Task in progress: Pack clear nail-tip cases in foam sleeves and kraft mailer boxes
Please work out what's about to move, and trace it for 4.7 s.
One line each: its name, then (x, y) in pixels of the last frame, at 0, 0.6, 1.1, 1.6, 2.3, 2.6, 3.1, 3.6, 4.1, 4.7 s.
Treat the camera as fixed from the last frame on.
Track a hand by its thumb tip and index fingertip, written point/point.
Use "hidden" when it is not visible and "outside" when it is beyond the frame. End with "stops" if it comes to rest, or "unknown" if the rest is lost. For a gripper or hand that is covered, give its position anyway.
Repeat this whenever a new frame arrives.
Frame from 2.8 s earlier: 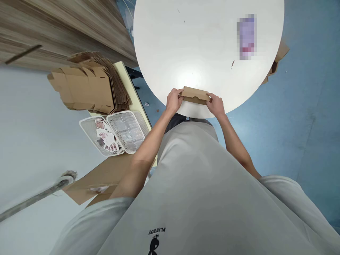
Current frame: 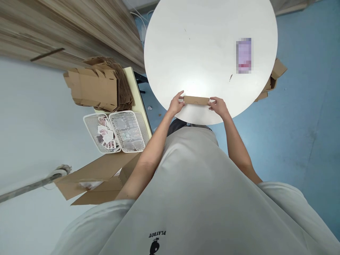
small kraft mailer box: (196, 101) (196, 108) (198, 108) (230, 112) (252, 111) (252, 112) (252, 101) (250, 96) stops
left hand: (185, 102)/(185, 93) (188, 113)/(184, 108) (194, 118)/(190, 114) (226, 125)/(223, 123) unknown
right hand: (207, 102)/(208, 100) (204, 111)/(208, 112) (212, 116)/(214, 113) (250, 129)/(251, 128) (290, 114)/(282, 117) (287, 107)/(280, 109) (277, 94)/(273, 96) (271, 96)/(269, 97) (289, 97)/(285, 98) (278, 105)/(274, 101)

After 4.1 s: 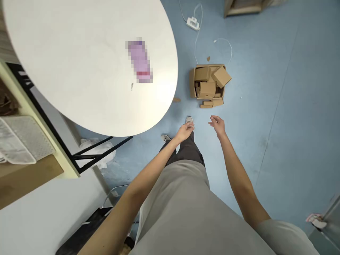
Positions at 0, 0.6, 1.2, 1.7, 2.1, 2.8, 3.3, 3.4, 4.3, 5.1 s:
left hand: (194, 128)/(195, 124) (121, 154)/(123, 145) (85, 161)/(87, 155) (2, 171)/(14, 163) outside/(8, 153) outside outside outside outside outside
right hand: (210, 117)/(210, 117) (142, 139)/(152, 131) (68, 177)/(93, 161) outside/(12, 148) outside/(7, 137) outside outside outside outside outside

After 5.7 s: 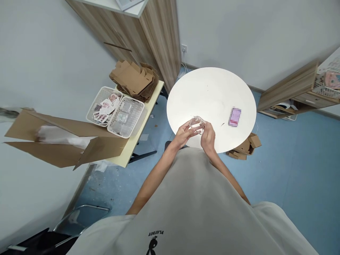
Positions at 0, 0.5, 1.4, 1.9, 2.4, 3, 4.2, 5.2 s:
left hand: (195, 127)/(197, 119) (182, 128)/(191, 125) (191, 115)/(195, 109) (188, 117)/(192, 109) (187, 118)/(190, 109) (195, 123)/(194, 117) (199, 128)/(198, 126) (193, 125)/(193, 119)
right hand: (205, 125)/(198, 123) (215, 116)/(202, 126) (193, 134)/(192, 131) (196, 133)/(192, 132) (192, 134)/(203, 118) (205, 126)/(201, 117) (195, 131)/(198, 118) (207, 127)/(201, 120)

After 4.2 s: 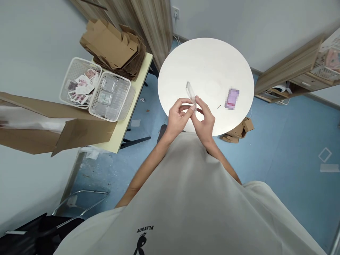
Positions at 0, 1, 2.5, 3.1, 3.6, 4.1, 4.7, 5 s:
clear plastic nail-tip case: (191, 96) (192, 110) (192, 114) (191, 113) (189, 108) (188, 109) (180, 97) (180, 97)
left hand: (195, 106)/(193, 104) (188, 103)/(187, 97) (187, 106)/(187, 100) (185, 107)/(185, 99) (188, 113)/(183, 106) (186, 110)/(181, 104) (150, 97)/(150, 97) (124, 92)/(129, 92)
right hand: (191, 110)/(193, 96) (203, 105)/(197, 98) (205, 109)/(197, 100) (198, 117)/(197, 98) (193, 113)/(189, 114) (189, 110)/(191, 120) (172, 93)/(174, 102) (173, 94)/(173, 98)

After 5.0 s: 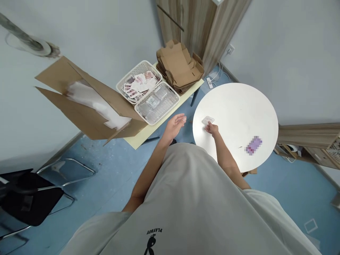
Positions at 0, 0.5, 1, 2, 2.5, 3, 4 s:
clear plastic nail-tip case: (208, 121) (205, 111) (208, 122) stops
white foam sleeve: hidden hidden (59, 105) (50, 87) (201, 110) (231, 138) (224, 132)
left hand: (187, 118)/(186, 115) (145, 109)/(151, 104) (97, 117)/(101, 112) (83, 109)/(62, 103) (178, 126)/(178, 124) (216, 141)/(212, 140) (209, 135)/(209, 136)
right hand: (208, 122)/(208, 126) (193, 104)/(194, 117) (69, 108)/(84, 110) (68, 85)/(69, 84) (226, 103)/(230, 98) (240, 138)/(243, 137) (231, 144)/(222, 145)

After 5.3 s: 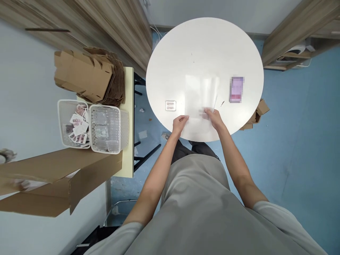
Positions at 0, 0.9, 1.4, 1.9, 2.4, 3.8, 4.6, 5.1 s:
clear plastic nail-tip case: (171, 106) (171, 105) (184, 117) (185, 118) (181, 115) hidden hidden hidden
white foam sleeve: (198, 105) (195, 106) (194, 112) (192, 112) (190, 108) (189, 108) (190, 108) (191, 105)
left hand: (189, 115)/(188, 118) (171, 112)/(174, 102) (183, 123)/(188, 113) (182, 123)/(188, 115) (184, 110)/(184, 114) (185, 113)/(180, 118) (181, 116)/(180, 118) (185, 116)/(190, 115)
right hand: (203, 107)/(203, 109) (205, 113)/(206, 116) (203, 123)/(203, 125) (199, 122)/(199, 125) (185, 114)/(184, 116) unknown

